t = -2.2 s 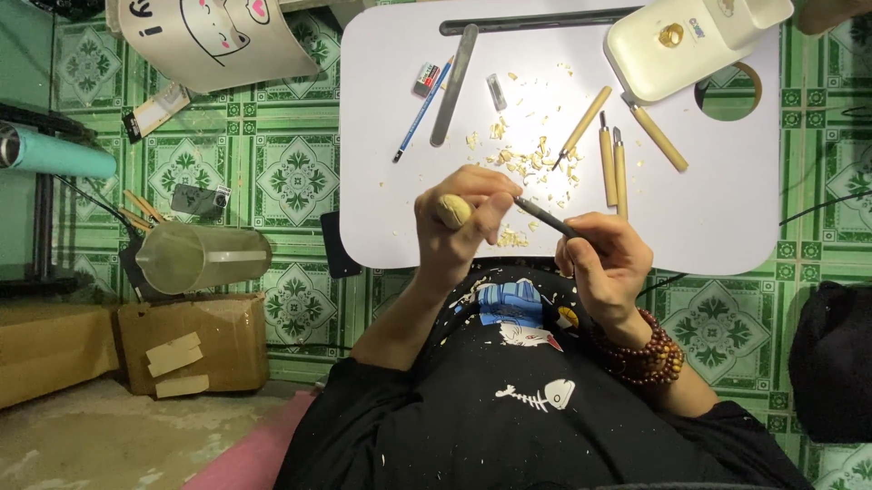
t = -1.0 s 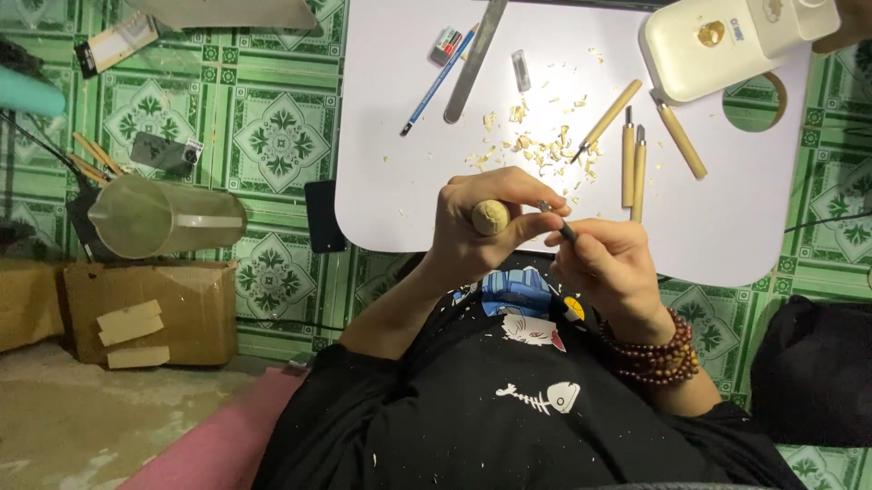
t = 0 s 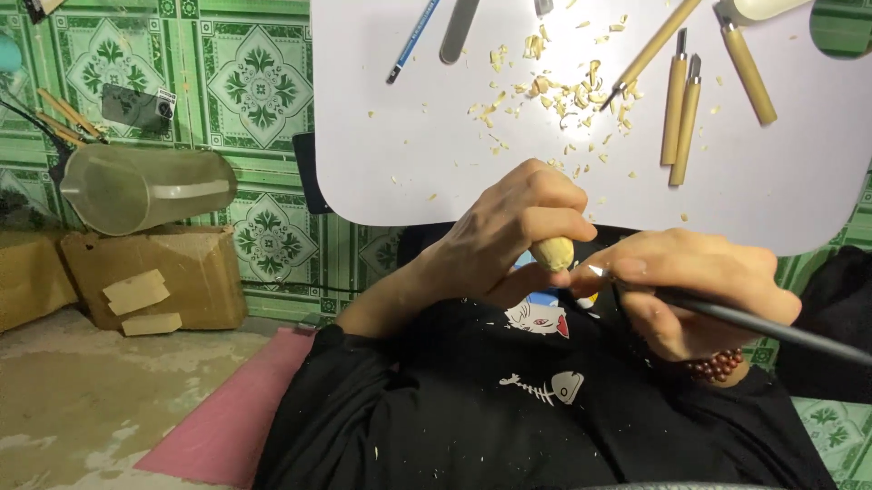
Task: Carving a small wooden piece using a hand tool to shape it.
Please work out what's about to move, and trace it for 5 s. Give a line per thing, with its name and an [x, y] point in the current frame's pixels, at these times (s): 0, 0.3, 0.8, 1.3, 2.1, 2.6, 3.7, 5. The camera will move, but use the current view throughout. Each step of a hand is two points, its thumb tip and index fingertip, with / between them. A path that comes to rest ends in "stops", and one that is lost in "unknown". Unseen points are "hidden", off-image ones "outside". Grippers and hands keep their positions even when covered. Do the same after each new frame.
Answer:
small pale wooden piece: [552, 250] [549, 257] [544, 260] [544, 262] [545, 257] [555, 265] [552, 272] [549, 256]
black-handled craft knife: [743, 320] [727, 352] [709, 356] [704, 360] [731, 317] [730, 326] [712, 365] [695, 303]
left hand: [577, 274]/[583, 234] [579, 297]/[576, 244] [589, 311]/[563, 254] [594, 302]/[553, 252] [540, 289]/[555, 262] [554, 289]/[570, 273] [593, 313]/[561, 275] [594, 288]/[559, 263]
right hand: [624, 296]/[627, 264] [615, 316]/[608, 290] [585, 304]/[600, 282] [580, 311]/[591, 286] [605, 297]/[605, 274] [621, 298]/[606, 279] [615, 336]/[596, 299] [613, 294]/[588, 270]

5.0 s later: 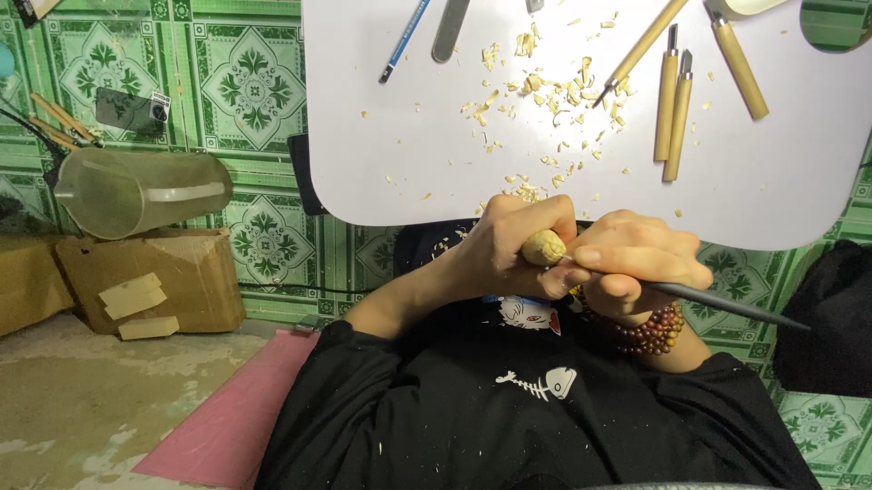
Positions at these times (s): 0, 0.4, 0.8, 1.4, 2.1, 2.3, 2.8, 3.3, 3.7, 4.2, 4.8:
small pale wooden piece: [544, 248] [539, 240] [536, 250] [531, 251] [534, 255] [535, 256] [535, 260] [507, 225] [504, 217] [508, 220] [535, 205]
black-handled craft knife: [688, 293] [674, 277] [661, 291] [642, 290] [664, 315] [662, 321] [662, 328] [667, 264] [643, 145] [641, 132] [641, 132]
wooden-handled angled chisel: [679, 120] [679, 120] [679, 120] [679, 120] [679, 120] [679, 120] [679, 120] [679, 120] [686, 105] [694, 90] [700, 106]
left hand: [588, 279]/[554, 256] [585, 268]/[552, 248] [590, 283]/[547, 256] [578, 280]/[541, 259] [584, 319]/[543, 259] [585, 323]/[542, 259] [584, 326]/[544, 268] [523, 248]/[521, 244] [536, 240]/[516, 229] [510, 238]/[536, 210] [547, 212]/[532, 191]
right hand: [608, 285]/[583, 262] [626, 261]/[592, 242] [618, 279]/[586, 264] [602, 290]/[574, 269] [579, 295]/[584, 273] [571, 302]/[579, 281] [565, 307]/[566, 284] [603, 215]/[591, 210] [646, 99]/[638, 71] [679, 94]/[692, 72] [701, 104]/[715, 83]

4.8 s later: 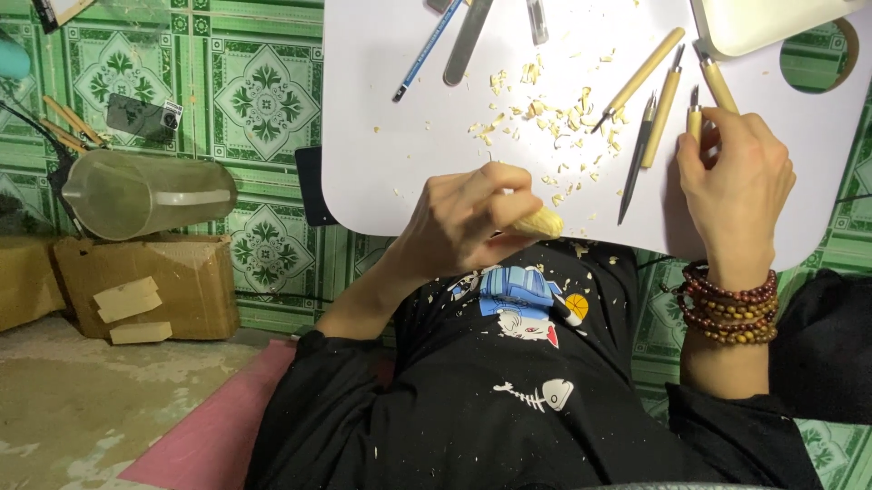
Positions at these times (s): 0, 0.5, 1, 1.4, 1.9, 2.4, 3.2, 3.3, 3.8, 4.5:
small pale wooden piece: [537, 222] [525, 188] [549, 207] [546, 235] [552, 237] [553, 239] [547, 223] [548, 224] [557, 233] [550, 240]
wooden-handled angled chisel: [692, 136] [711, 165] [633, 228] [627, 254] [620, 256] [618, 255] [617, 250] [616, 249] [611, 249] [616, 257]
left hand: [548, 229]/[535, 208] [542, 197]/[549, 163] [547, 223]/[574, 195] [580, 266]/[567, 226] [593, 274]/[558, 231] [599, 278]/[545, 232] [600, 261]/[539, 226] [600, 264]/[542, 220] [601, 253]/[552, 212] [600, 283]/[544, 239]
right hand: [693, 133]/[705, 115] [721, 152]/[713, 137] [621, 230]/[616, 195] [626, 258]/[636, 225] [641, 274]/[639, 236] [637, 273]/[631, 232] [639, 256]/[636, 224] [640, 261]/[634, 226] [630, 260]/[627, 228] [637, 264]/[630, 239]

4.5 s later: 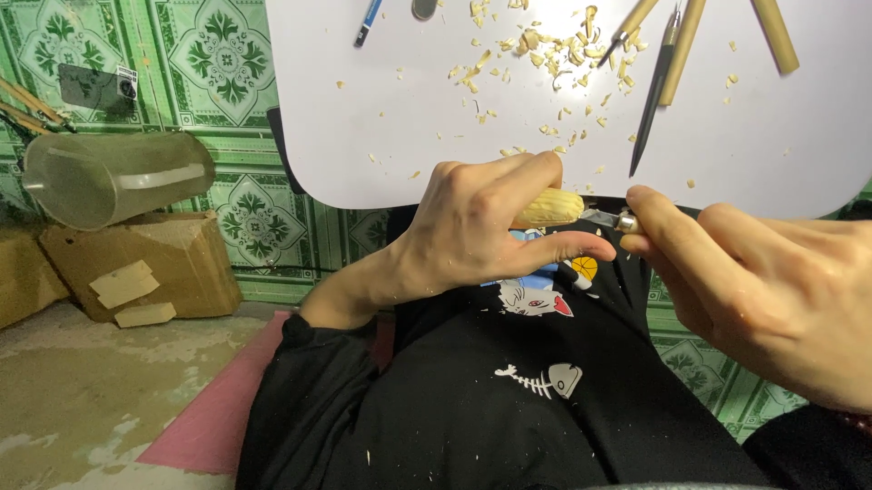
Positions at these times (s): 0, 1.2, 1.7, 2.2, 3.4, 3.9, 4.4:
small pale wooden piece: [549, 208] [556, 230] [548, 246] [541, 244] [554, 224] [566, 219] [539, 194]
wooden-handled angled chisel: [629, 223] [625, 241] [617, 257] [631, 270] [635, 237] hidden hidden
left hand: [610, 257]/[542, 206] [613, 247]/[538, 225] [603, 259]/[535, 236] [595, 300]/[540, 246] [571, 253]/[573, 214] [554, 226]/[604, 207] [556, 218]/[603, 196]
right hand: [657, 225]/[648, 196] [651, 248]/[647, 215] [646, 256]/[634, 232] [664, 274]/[639, 234] [656, 258]/[648, 209] [667, 241]/[633, 193] [657, 229]/[627, 186]

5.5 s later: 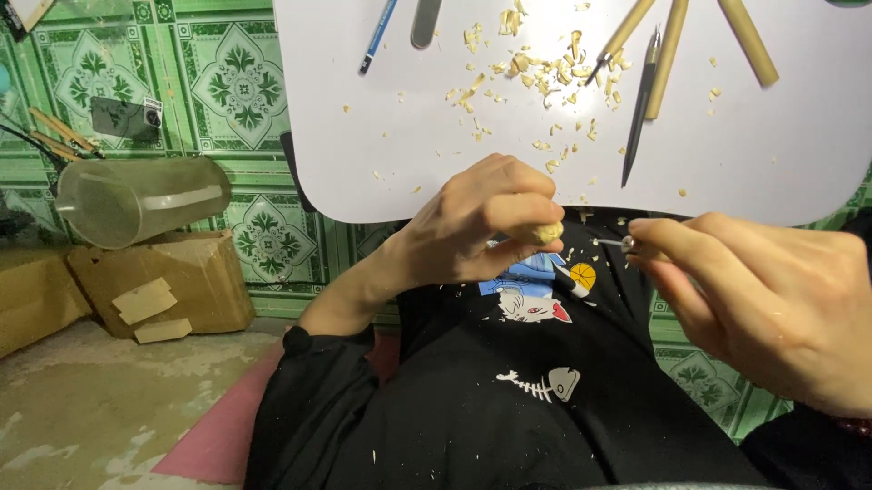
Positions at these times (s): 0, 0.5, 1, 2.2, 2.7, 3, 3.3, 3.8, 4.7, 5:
small pale wooden piece: [545, 231] [544, 236] [543, 238] [541, 240] [541, 249] [543, 250] [539, 254] [522, 252] stops
wooden-handled angled chisel: [631, 245] [617, 253] [611, 257] [654, 268] [649, 274] [603, 264] [599, 266] [603, 273] [637, 285] [631, 277]
left hand: [562, 243]/[550, 212] [569, 258]/[567, 227] [584, 279]/[545, 218] [567, 267]/[553, 224] [599, 283]/[530, 229] [601, 279]/[528, 231] [601, 280]/[513, 233] [586, 324]/[510, 245] [593, 300]/[521, 241] [588, 293]/[514, 238]
right hand: [662, 255]/[652, 216] [645, 259]/[629, 224] [656, 266]/[625, 221] [646, 257]/[625, 237] [655, 244]/[614, 219] [656, 254]/[609, 215] [663, 257]/[600, 218] [637, 275]/[612, 224] [649, 263]/[591, 225] [610, 253]/[590, 217]

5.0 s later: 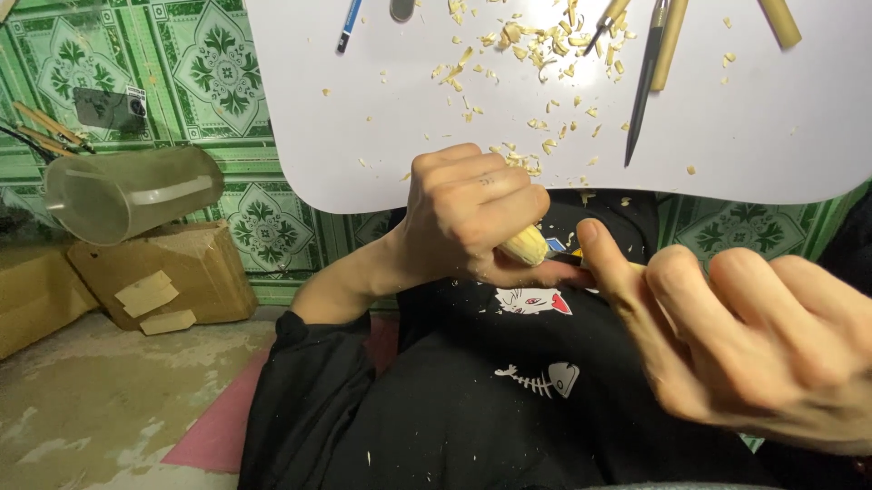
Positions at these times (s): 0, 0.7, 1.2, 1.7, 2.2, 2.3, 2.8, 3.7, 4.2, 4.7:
small pale wooden piece: [525, 245] [522, 265] [531, 279] [513, 270] [515, 276] [516, 277] [530, 265] [520, 233] stops
wooden-handled angled chisel: [636, 268] [582, 275] [597, 259] [606, 280] [587, 290] [590, 288] [603, 269] [655, 221] [669, 218] [691, 238]
left hand: [589, 287]/[511, 228] [591, 299]/[500, 245] [602, 288]/[507, 254] [584, 297]/[518, 261] [588, 323]/[517, 263] [586, 323]/[514, 263] [588, 328]/[512, 259] [567, 324]/[496, 238] [568, 324]/[496, 240] [575, 312]/[496, 241]
right hand: [614, 242]/[592, 204] [638, 255]/[584, 221] [634, 247]/[604, 205] [639, 286]/[605, 233] [628, 296]/[591, 245] [634, 297]/[589, 247] [636, 273]/[600, 229] [631, 219]/[624, 197] [628, 205]/[612, 203] [630, 224]/[643, 214]

